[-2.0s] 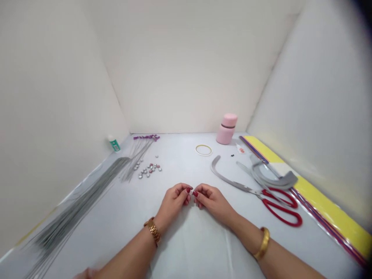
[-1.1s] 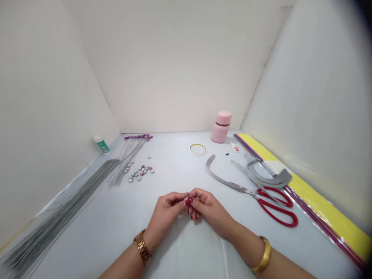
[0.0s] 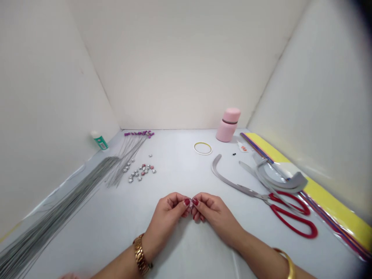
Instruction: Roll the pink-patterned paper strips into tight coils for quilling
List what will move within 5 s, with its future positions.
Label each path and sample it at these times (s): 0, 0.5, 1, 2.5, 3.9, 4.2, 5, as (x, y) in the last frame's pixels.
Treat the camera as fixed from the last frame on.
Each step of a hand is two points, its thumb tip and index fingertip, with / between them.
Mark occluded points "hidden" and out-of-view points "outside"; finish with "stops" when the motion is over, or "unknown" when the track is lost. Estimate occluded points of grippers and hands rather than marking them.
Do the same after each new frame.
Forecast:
left hand: (190, 202)/(192, 209) (193, 204)/(197, 207) (194, 204)/(197, 210) (196, 206)/(197, 202) (195, 205)/(201, 207) (191, 201)/(196, 200) (191, 208)/(198, 205)
right hand: (194, 201)/(192, 212) (194, 203)/(194, 215) (194, 202)/(194, 215) (194, 205)/(195, 207) (194, 203)/(199, 204) (195, 199)/(195, 208) (193, 205)/(195, 215)

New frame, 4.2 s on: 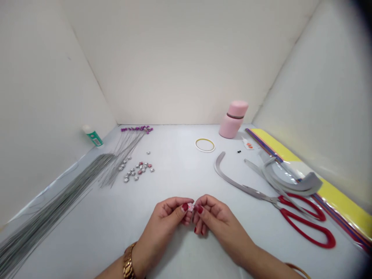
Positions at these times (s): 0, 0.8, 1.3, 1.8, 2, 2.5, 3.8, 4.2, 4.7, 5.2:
small pink-patterned folded paper strip: (191, 207) (193, 212) (193, 212) (192, 210) (193, 212) (193, 214) (195, 214) (194, 214) (197, 219) (200, 222)
left hand: (192, 206)/(198, 204) (192, 213)/(200, 209) (191, 212)/(199, 210) (193, 214)/(200, 211) (192, 215)/(206, 210) (193, 213)/(199, 213) (194, 217)/(202, 217) (191, 217)/(194, 224) (190, 220)/(192, 231) (197, 223)/(195, 236)
right hand: (197, 204)/(196, 213) (194, 211)/(196, 222) (193, 210)/(196, 221) (196, 208)/(195, 221) (195, 207)/(197, 223) (196, 209)/(199, 227) (197, 209)/(201, 228) (197, 212)/(202, 229) (197, 212)/(204, 231) (200, 214)/(203, 236)

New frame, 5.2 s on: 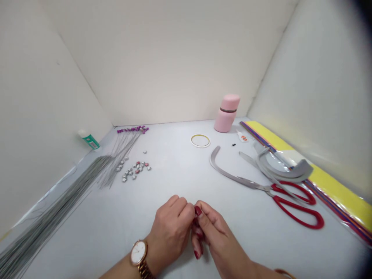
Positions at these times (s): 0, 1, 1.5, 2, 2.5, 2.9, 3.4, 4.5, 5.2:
small pink-patterned folded paper strip: (195, 214) (192, 208) (191, 207) (188, 205) (189, 206) (189, 207) (190, 208) hidden (192, 204)
left hand: (192, 215)/(191, 227) (189, 211)/(192, 217) (185, 204)/(186, 219) (184, 201)/(184, 218) (184, 200)/(185, 217) (184, 198)/(184, 216) (188, 203)/(190, 221) (188, 204)/(188, 218) (190, 201)/(192, 216)
right hand: (194, 206)/(198, 226) (194, 202)/(199, 221) (194, 208)/(193, 219) (193, 205)/(195, 221) (190, 206)/(191, 219) (191, 202)/(191, 216) (193, 208)/(195, 222) (194, 204)/(195, 217) (195, 199)/(195, 216)

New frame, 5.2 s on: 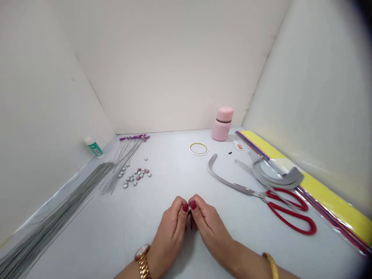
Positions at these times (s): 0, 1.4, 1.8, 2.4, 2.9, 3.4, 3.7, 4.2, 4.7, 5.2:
small pink-patterned folded paper strip: (189, 208) (190, 208) (189, 211) (191, 207) (188, 205) (187, 204) (186, 203) (189, 203) (187, 200) (187, 201)
left hand: (187, 204)/(190, 219) (186, 212)/(189, 224) (184, 214)/(187, 225) (187, 204)/(193, 205) (186, 201)/(188, 211) (185, 201)/(186, 212) (184, 201)/(187, 208) (187, 201)/(192, 200) (186, 198)/(189, 201) (185, 199)/(188, 209)

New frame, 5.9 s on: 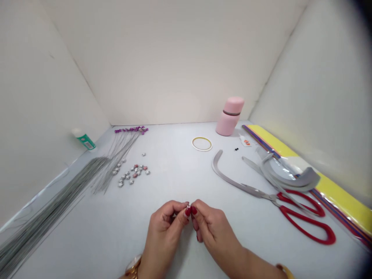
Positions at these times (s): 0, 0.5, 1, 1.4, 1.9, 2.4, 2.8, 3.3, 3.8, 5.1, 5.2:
small pink-patterned folded paper strip: (189, 207) (195, 211) (193, 209) (192, 209) (191, 207) (191, 207) (190, 208) (193, 208) (195, 209) (194, 214) (194, 214)
left hand: (191, 210)/(193, 215) (195, 212)/(204, 215) (192, 209)/(199, 211) (191, 208)/(198, 212) (190, 206)/(195, 214) (190, 205)/(195, 215) (190, 206)/(193, 211) (192, 207)/(200, 209) (192, 214)/(198, 203) (193, 216)/(198, 217) (191, 217)/(195, 217)
right hand: (192, 208)/(197, 226) (198, 204)/(195, 224) (197, 207)/(196, 227) (195, 209)/(197, 228) (193, 207)/(194, 224) (193, 206)/(194, 224) (193, 209)/(197, 227) (198, 200)/(199, 220) (197, 205)/(199, 221) (198, 212)/(188, 211) (197, 213)/(188, 217)

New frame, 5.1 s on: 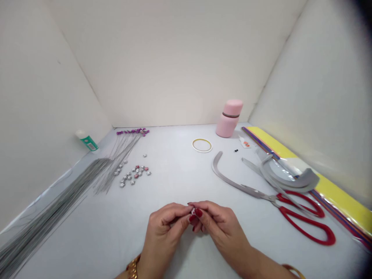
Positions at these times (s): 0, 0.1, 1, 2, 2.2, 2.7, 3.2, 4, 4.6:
small pink-patterned folded paper strip: (194, 212) (194, 212) (194, 211) (193, 212) (193, 214) (195, 215) (195, 215) (190, 208) (190, 219)
left hand: (192, 214)/(198, 216) (191, 215)/(195, 216) (194, 216)/(192, 211) (189, 218)/(194, 214) (190, 218)/(193, 220) (191, 218)/(194, 220) (184, 214)/(190, 220) (186, 210)/(189, 212) (186, 215)/(189, 234)
right hand: (198, 210)/(189, 211) (196, 211)/(188, 215) (200, 211)/(195, 216) (197, 216)/(189, 212) (196, 215)/(190, 214) (195, 206)/(195, 217) (195, 205)/(195, 215) (194, 210)/(189, 208) (194, 218)/(191, 228)

